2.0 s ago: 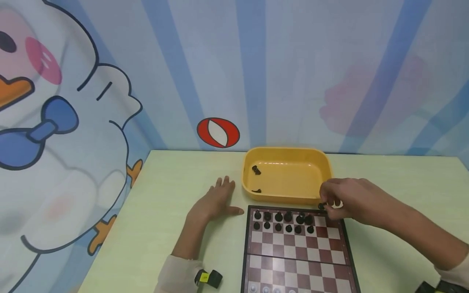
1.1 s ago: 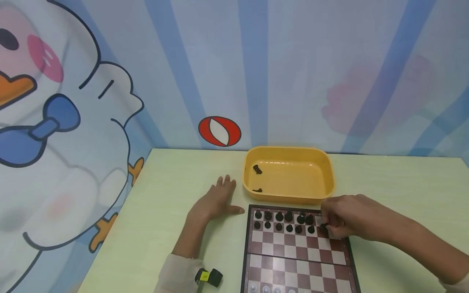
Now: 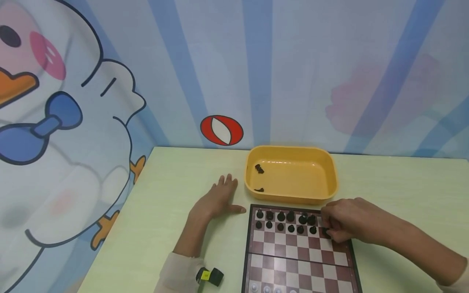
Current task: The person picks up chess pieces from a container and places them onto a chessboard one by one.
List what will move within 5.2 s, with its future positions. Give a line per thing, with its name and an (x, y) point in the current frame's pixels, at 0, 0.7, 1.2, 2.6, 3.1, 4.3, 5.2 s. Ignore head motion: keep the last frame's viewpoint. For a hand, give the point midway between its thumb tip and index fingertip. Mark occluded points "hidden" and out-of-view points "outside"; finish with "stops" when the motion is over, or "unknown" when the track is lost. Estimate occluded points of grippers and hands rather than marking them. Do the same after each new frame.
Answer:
right hand: (322, 225) (320, 225) (306, 207) (278, 180) (269, 180) (258, 188) (264, 185)

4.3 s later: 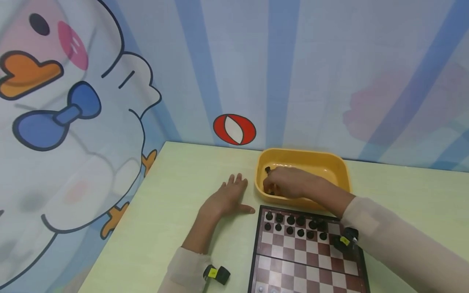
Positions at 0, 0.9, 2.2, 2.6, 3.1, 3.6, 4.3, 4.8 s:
black chess rook: (270, 192) (273, 190) (313, 177) (318, 176) (322, 183) (320, 189) (343, 190) (352, 198)
right hand: (268, 190) (274, 187) (308, 177) (313, 177) (316, 182) (311, 187) (334, 187) (343, 193)

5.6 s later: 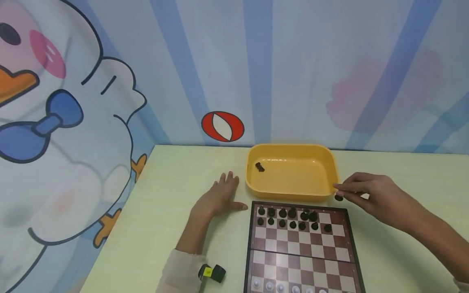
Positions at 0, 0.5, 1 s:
black chess rook: (339, 197) (337, 206) (336, 215)
right hand: (329, 190) (329, 200) (326, 210)

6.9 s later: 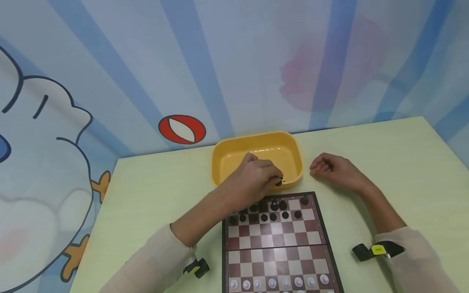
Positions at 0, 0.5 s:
black chess knight: (278, 181) (290, 190)
left hand: (277, 177) (288, 185)

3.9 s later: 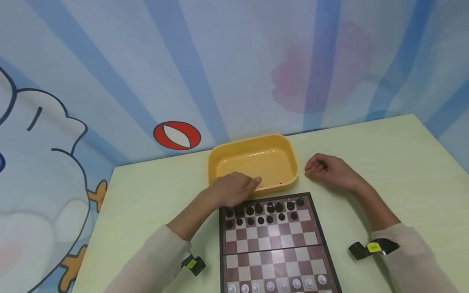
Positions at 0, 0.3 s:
left hand: (251, 185) (265, 183)

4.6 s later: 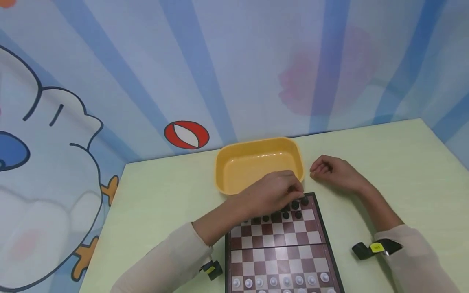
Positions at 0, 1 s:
black chess pawn: (300, 196) (310, 211)
left hand: (296, 192) (306, 204)

